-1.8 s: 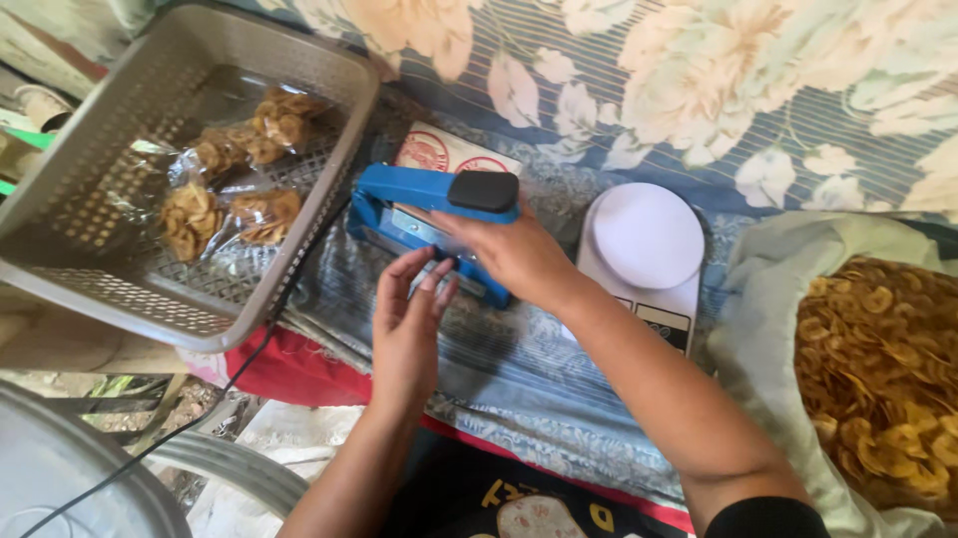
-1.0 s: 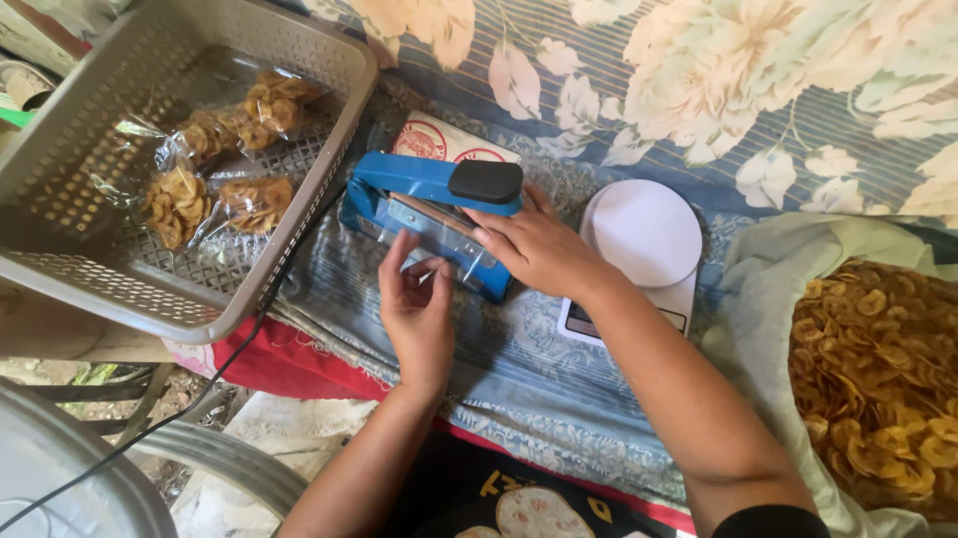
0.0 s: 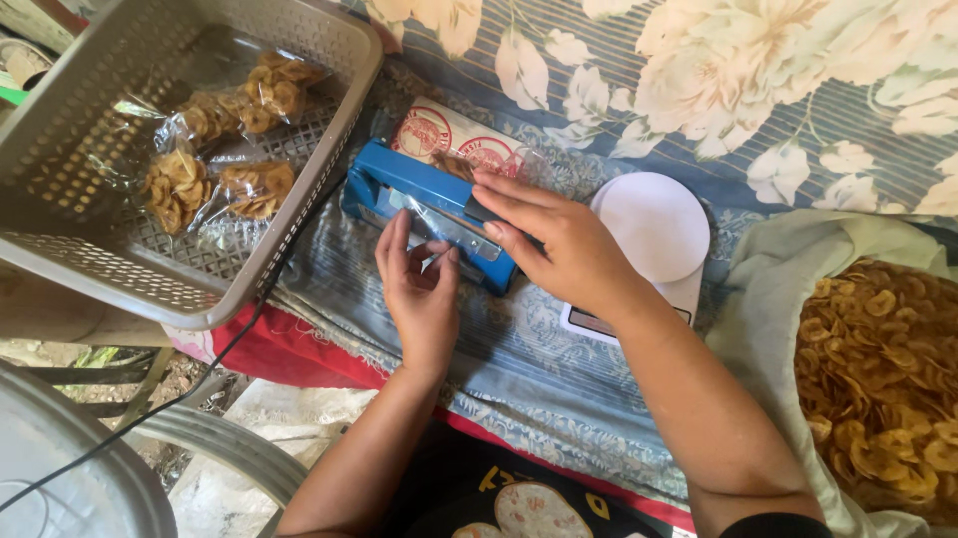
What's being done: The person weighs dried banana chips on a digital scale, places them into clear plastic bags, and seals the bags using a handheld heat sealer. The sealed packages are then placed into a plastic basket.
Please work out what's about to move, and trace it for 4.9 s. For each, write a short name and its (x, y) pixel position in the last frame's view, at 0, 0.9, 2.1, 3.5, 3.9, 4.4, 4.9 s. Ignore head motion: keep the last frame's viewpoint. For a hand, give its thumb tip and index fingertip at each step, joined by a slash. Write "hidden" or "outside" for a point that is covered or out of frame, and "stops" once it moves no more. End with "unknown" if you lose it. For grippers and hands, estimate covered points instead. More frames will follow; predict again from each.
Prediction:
clear bag of banana chips: (461, 176) (464, 179) (470, 177) (618, 250) (682, 241) stops
left hand: (454, 255)/(408, 213) (454, 254)/(409, 210) (434, 231)/(447, 247) (613, 226)/(619, 231) (705, 180)/(693, 141) (694, 206)/(707, 185) (696, 202)/(707, 188)
right hand: (489, 233)/(475, 192) (491, 239)/(474, 201) (493, 241)/(480, 205) (597, 270)/(602, 194) (711, 222)/(702, 194) stops

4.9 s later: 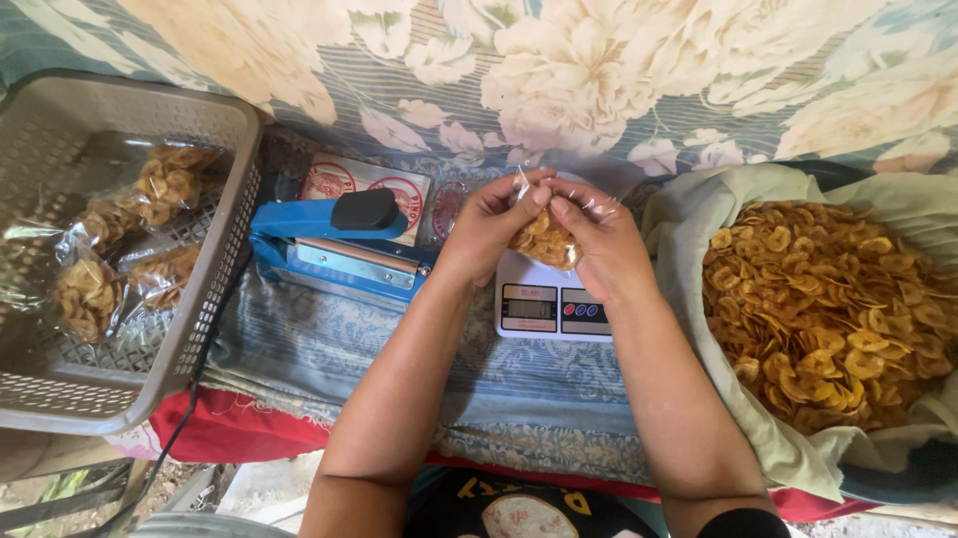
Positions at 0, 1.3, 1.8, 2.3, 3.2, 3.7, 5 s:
blue heat sealer: (338, 247) (338, 247) (338, 247) (316, 257) stops
clear bag of banana chips: (548, 229) (352, 263) (337, 255) (325, 221) (326, 221) (329, 221) (335, 219)
left hand: (541, 193)/(554, 178) (345, 293)/(322, 273) (349, 293)/(295, 264) (353, 286)/(292, 261) (352, 285)/(294, 259) (350, 285)/(292, 259) (320, 275)/(338, 287)
right hand: (562, 203)/(549, 190) (381, 271)/(355, 233) (385, 214)/(343, 172) (347, 272)/(321, 236) (347, 267)/(323, 237) (357, 275)/(334, 247) (363, 271)/(341, 247)

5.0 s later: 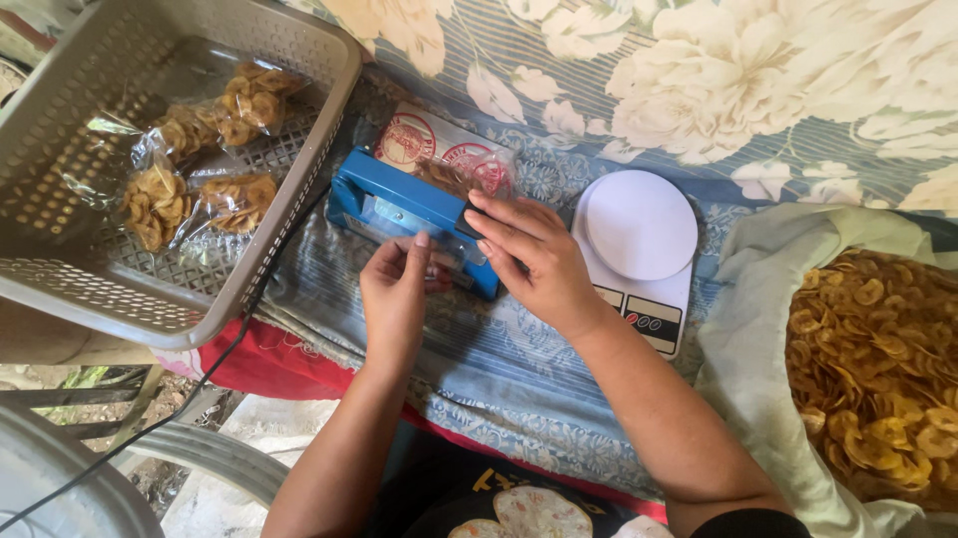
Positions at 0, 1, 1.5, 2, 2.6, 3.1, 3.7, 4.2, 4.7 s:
clear bag of banana chips: (449, 182) (450, 182) (637, 248) (654, 221) (661, 221) (660, 222) (665, 220) (664, 220) (662, 231)
left hand: (422, 237)/(434, 253) (440, 239)/(448, 256) (685, 201)/(678, 219) (690, 202)/(694, 180) (687, 205)/(700, 191) (686, 206)/(699, 194) (686, 199)/(700, 189) (687, 200)/(703, 190) (697, 209)/(708, 196)
right hand: (481, 244)/(468, 215) (490, 239)/(476, 203) (641, 272)/(653, 214) (701, 222)/(698, 194) (701, 225)/(705, 196) (701, 226)/(706, 199) (701, 223)/(706, 198) (699, 224)/(703, 202) (716, 238)/(705, 214)

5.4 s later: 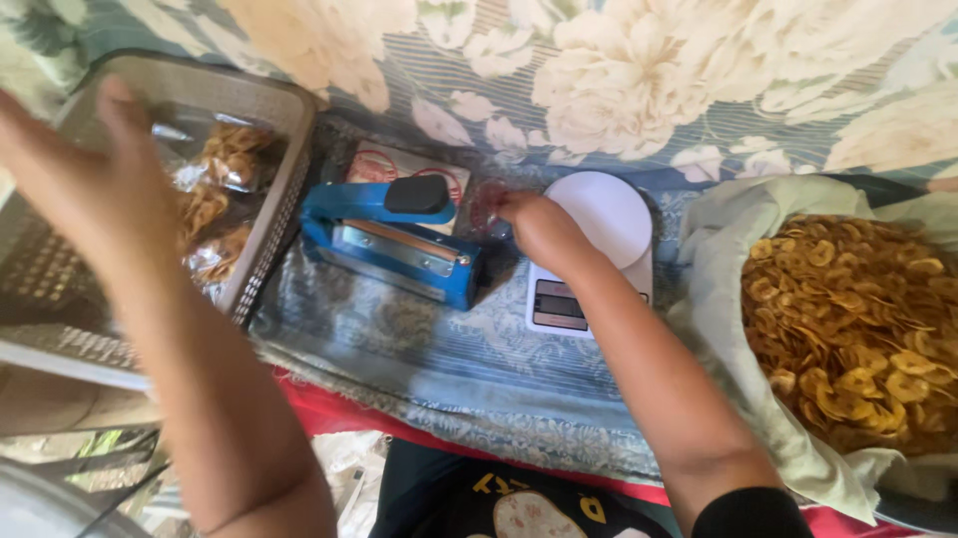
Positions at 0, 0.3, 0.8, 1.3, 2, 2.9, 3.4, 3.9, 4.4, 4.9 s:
clear plastic bag: hidden hidden hidden hidden (565, 156) (749, 148) (745, 198) (748, 185) (775, 151) (772, 174)
left hand: (100, 118)/outside (526, 269)/(530, 228) (509, 209)/(500, 191) (500, 200)/(494, 182) (566, 159)/(558, 137) (705, 140)/(674, 160) (731, 172)/(732, 173) (757, 167)/(753, 174) (777, 179)/(786, 148) (760, 224)/(812, 187)
right hand: (516, 222)/(489, 213) (484, 215)/(462, 187) (482, 214)/(463, 193) (473, 198)/(467, 189) (579, 166)/(571, 158) (799, 159)/(850, 123) (761, 171)/(772, 153) (752, 200)/(752, 165) (840, 181)/(823, 173) (830, 272)/(830, 258)

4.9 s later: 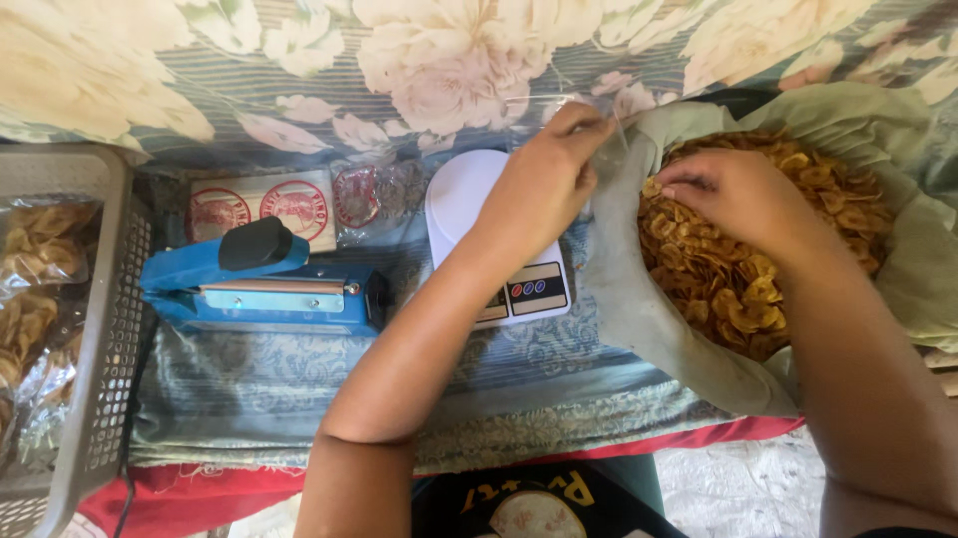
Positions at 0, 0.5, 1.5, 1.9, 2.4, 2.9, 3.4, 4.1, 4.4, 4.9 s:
clear plastic bag: (576, 120) (586, 160) (580, 171) (574, 171) (564, 125) (622, 55) (620, 56) (648, 100) (648, 67) (627, 107)
banana chip: (653, 187) (665, 174) (691, 129) (570, 150) (557, 125) (635, 53) (648, 72) (610, 99) (601, 104) (576, 129)
left hand: (585, 171)/(614, 122) (566, 179)/(602, 120) (559, 177)/(589, 114) (554, 177)/(579, 123) (533, 135)/(569, 88) (516, 71)/(503, 58) (550, 90)/(555, 99) (560, 105)/(573, 95) (541, 85)/(569, 68) (531, 85)/(557, 87)
right hand: (667, 191)/(664, 176) (681, 182)/(686, 174) (705, 128)/(697, 111) (571, 139)/(581, 114) (598, 108)/(609, 87) (711, 29)/(664, 14) (726, 27)/(695, 3) (734, 75)/(681, 81) (706, 102)/outside (693, 138)/(628, 138)

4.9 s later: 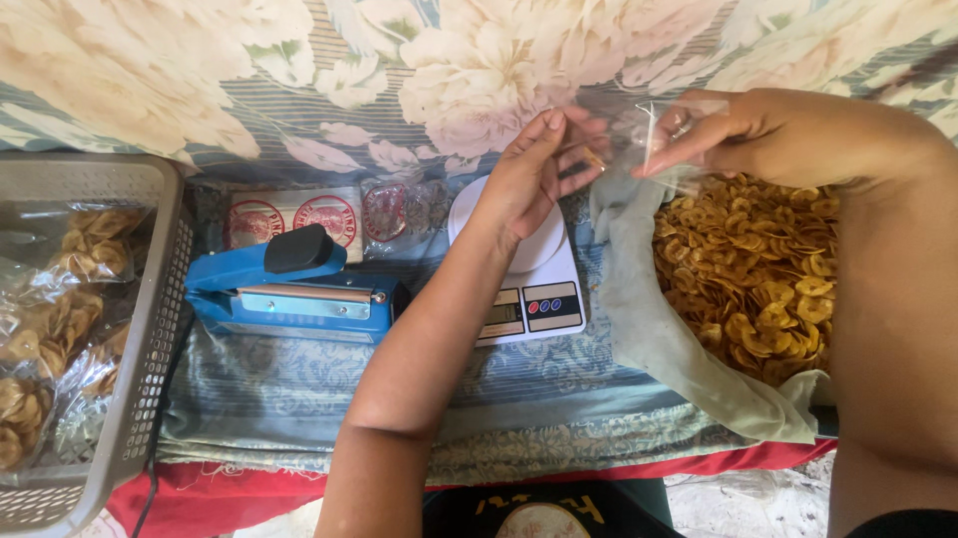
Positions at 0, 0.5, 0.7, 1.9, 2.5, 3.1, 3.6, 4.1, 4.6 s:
clear plastic bag: (644, 142) (632, 175) (627, 173) (612, 169) (567, 204) (594, 226) (594, 222) (571, 216) (567, 198)
banana chip: (596, 160) (603, 209) hidden hidden (547, 232) hidden hidden hidden hidden
banana chip: hidden hidden hidden hidden hidden (712, 200) (604, 177) hidden hidden
left hand: (556, 120)/(580, 123) (629, 250)/(581, 95) (639, 227)/(591, 92) (622, 175)/(610, 141) (574, 159)/(608, 147) (578, 213)/(603, 182) (578, 202)/(600, 175) (558, 178)/(584, 155) (544, 184)/(558, 162)
right hand: (705, 171)/(645, 170) (677, 184)/(623, 126) (660, 181)/(610, 132) (617, 190)/(612, 160) (681, 166)/(675, 164) (721, 197)/(716, 191) (607, 177)/(607, 159) (611, 174)/(593, 162) (672, 232)/(667, 216)

